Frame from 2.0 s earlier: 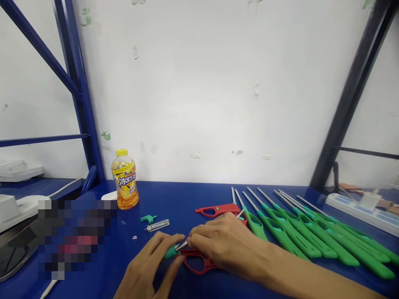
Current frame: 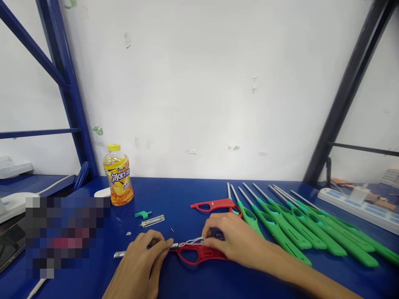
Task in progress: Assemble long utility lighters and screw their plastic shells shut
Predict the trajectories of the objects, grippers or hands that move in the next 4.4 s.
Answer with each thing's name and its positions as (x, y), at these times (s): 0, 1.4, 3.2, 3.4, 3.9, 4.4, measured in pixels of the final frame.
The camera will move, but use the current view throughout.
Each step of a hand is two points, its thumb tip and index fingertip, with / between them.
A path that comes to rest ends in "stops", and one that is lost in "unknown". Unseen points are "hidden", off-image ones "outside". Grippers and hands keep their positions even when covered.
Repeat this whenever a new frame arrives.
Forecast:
red lighter shell half with wiring: (204, 254) (204, 260) (206, 259) (206, 260) (208, 263) (207, 265)
small green plastic trigger: (143, 214) (143, 214) hidden (150, 207) (192, 257) (195, 259)
left hand: (164, 248)/(175, 244) (169, 251)/(177, 256) unknown
right hand: (202, 243)/(204, 243) (206, 271)/(208, 259) (207, 272)/(212, 262) (210, 260)/(210, 260) (211, 258)/(208, 259) (208, 262)/(208, 262)

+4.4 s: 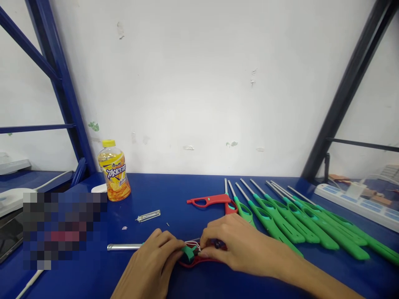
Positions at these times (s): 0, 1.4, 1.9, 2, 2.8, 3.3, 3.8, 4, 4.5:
metal lighter tube with green collar: (137, 247) (137, 247) (137, 247) (137, 247) (137, 247) (137, 247) (137, 247) (137, 247) (150, 246)
left hand: (178, 249)/(190, 252) (177, 241)/(193, 248) (179, 241)/(194, 250) (180, 243)/(194, 249) (187, 252)/(195, 252) (187, 253)/(193, 252) (184, 252)/(192, 255) (186, 252)/(193, 257) (160, 242)/(169, 244)
right hand: (201, 256)/(201, 255) (203, 258)/(204, 256) (202, 258)/(206, 256) (202, 259)/(207, 256) (206, 261)/(215, 263) (204, 256)/(211, 258) (203, 260)/(210, 260) (203, 262)/(209, 263) (203, 266)/(211, 263)

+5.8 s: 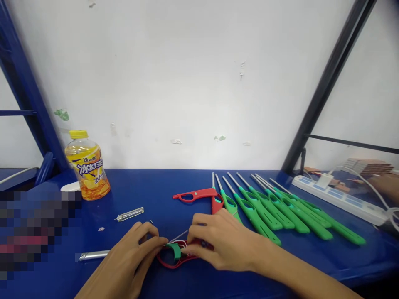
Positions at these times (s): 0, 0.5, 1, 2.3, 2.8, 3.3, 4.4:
metal lighter tube with green collar: (107, 253) (105, 258) (106, 258) (121, 257) stops
small purple-handled screwdriver: hidden (202, 244) (202, 249) hidden (183, 206) hidden (179, 222)
left hand: (160, 244)/(170, 247) (158, 246)/(174, 246) (160, 245)/(174, 247) (104, 225)/(109, 230) unknown
right hand: (184, 252)/(189, 246) (188, 240)/(181, 241) (200, 246)/(181, 249) (195, 203)/(184, 199) (183, 208)/(170, 200) (178, 223)/(172, 224) (185, 206)/(180, 206)

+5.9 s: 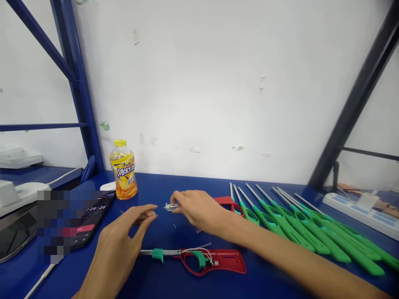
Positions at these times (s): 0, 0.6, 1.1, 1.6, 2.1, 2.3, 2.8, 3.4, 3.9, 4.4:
metal lighter tube with green collar: (153, 253) (153, 253) (153, 253) (153, 253) (153, 253) (153, 253) (153, 253) (153, 253) (143, 251) (140, 252)
clear lighter fuel tank: (175, 206) (185, 222) (185, 228) (184, 224) (185, 228) (185, 229) (180, 233) (204, 206) (216, 235) (214, 233)
tiny white plastic piece: hidden (168, 219) (171, 224) (171, 223) (171, 224) (171, 225) (169, 231) hidden hidden hidden
left hand: (155, 214)/(157, 209) (164, 224)/(172, 216) (168, 226)/(168, 226) (166, 225)/(166, 226) (166, 227)/(166, 228) (164, 227)/(165, 232) (155, 230)/(162, 251) (172, 228)/(175, 225) (188, 251)/(198, 251) (189, 251)/(195, 257)
right hand: (174, 210)/(171, 205) (180, 229)/(176, 224) (179, 233)/(173, 228) (181, 231)/(175, 225) (181, 233)/(175, 227) (179, 235)/(174, 229) (176, 243)/(175, 239) (202, 212)/(198, 210) (211, 242)/(208, 244) (206, 238)/(206, 241)

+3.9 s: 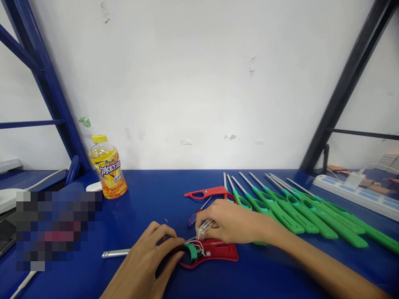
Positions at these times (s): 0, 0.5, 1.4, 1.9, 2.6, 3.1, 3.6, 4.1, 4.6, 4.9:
left hand: (178, 246)/(189, 245) (179, 246)/(186, 251) (183, 234)/(194, 236) (184, 236)/(194, 236) (185, 237)/(194, 239) (185, 239)/(192, 245) stops
right hand: (203, 234)/(199, 237) (196, 232)/(197, 234) (197, 242)/(197, 234) (205, 234)/(206, 240) (204, 234)/(206, 237) (203, 240)/(204, 242) (203, 241)/(205, 245) (203, 242)/(202, 246) (200, 243)/(200, 245) (199, 244)/(199, 245)

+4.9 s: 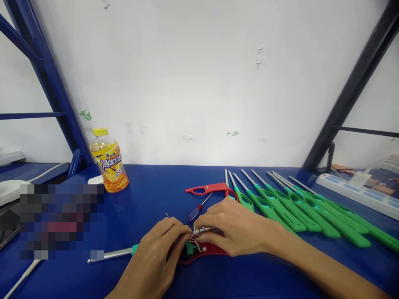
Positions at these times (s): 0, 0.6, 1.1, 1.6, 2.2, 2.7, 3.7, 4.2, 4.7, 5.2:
clear lighter fuel tank: (205, 229) (202, 230) (201, 231) (200, 229) (199, 231) (205, 228) (211, 235) (209, 240) (207, 247) (207, 247)
left hand: (185, 232)/(194, 239) (185, 230)/(191, 236) (183, 232)/(192, 237) (185, 229)/(192, 233) (182, 230)/(191, 237) (175, 230)/(185, 223) (162, 242)/(167, 252) (167, 240)/(191, 242) (186, 258)/(195, 250) (188, 262)/(202, 253)
right hand: (200, 238)/(200, 239) (200, 235)/(196, 233) (200, 236)/(197, 236) (199, 233)/(199, 233) (197, 237)/(203, 238) (199, 237)/(196, 230) (204, 246)/(206, 243) (207, 247)/(206, 249) (219, 246)/(215, 253) (226, 245)/(215, 252)

